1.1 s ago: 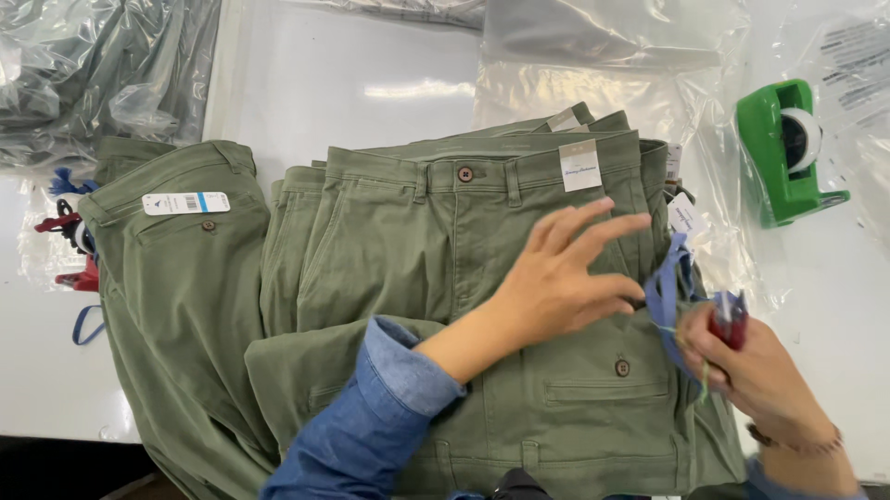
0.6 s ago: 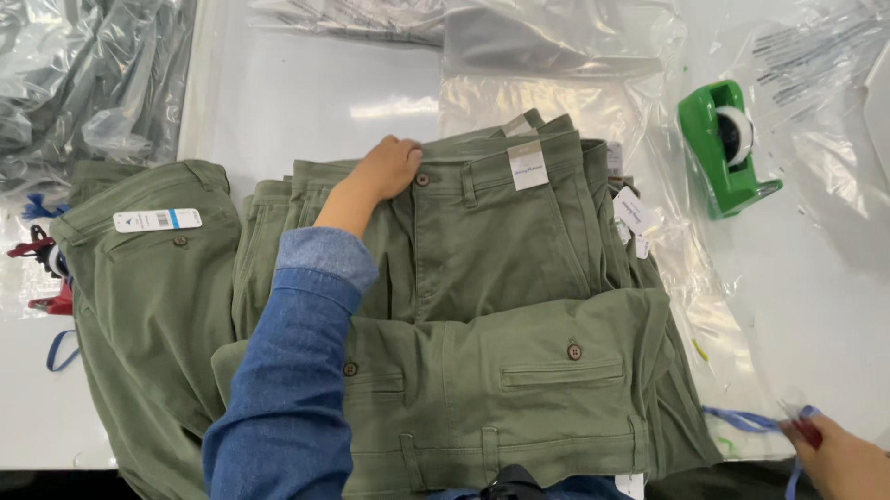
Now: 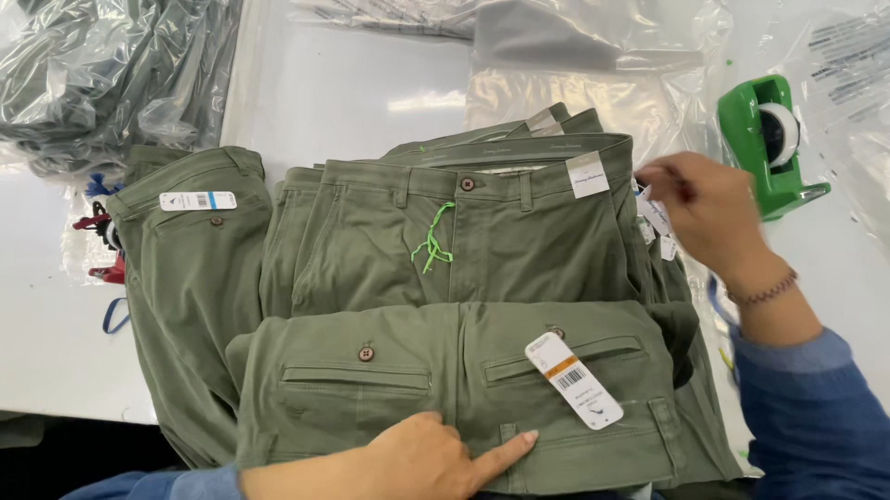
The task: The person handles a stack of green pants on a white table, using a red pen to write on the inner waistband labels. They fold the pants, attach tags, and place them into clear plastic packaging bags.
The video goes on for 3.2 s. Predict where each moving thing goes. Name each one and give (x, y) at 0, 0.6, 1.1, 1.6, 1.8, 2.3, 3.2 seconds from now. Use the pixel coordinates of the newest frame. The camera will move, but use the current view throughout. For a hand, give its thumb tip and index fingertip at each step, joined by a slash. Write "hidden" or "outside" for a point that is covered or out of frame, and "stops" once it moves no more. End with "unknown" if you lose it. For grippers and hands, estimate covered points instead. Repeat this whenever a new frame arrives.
red thread snips with blue ribbon: (645, 187) (527, 182) (493, 204) (519, 192) (601, 243) (812, 475) (620, 176)
olive green pants: (466, 239) (466, 239) (466, 239) (466, 239) (466, 239) (469, 237) (465, 383)
bright green string: (434, 242) (434, 256) (422, 206) (455, 186) (590, 247) outside hidden
left hand: (470, 496)/(531, 456) (454, 216)/(437, 223) (424, 185)/(434, 197) (451, 184)/(451, 189) (554, 223)/(554, 215) (444, 164)/(432, 159) (543, 187)/(544, 149)
right hand: (650, 185)/(645, 189) (519, 159)/(499, 162) (474, 211)/(470, 192) (500, 203)/(495, 170) (586, 259)/(564, 228) (783, 472)/(801, 479) (596, 169)/(603, 170)

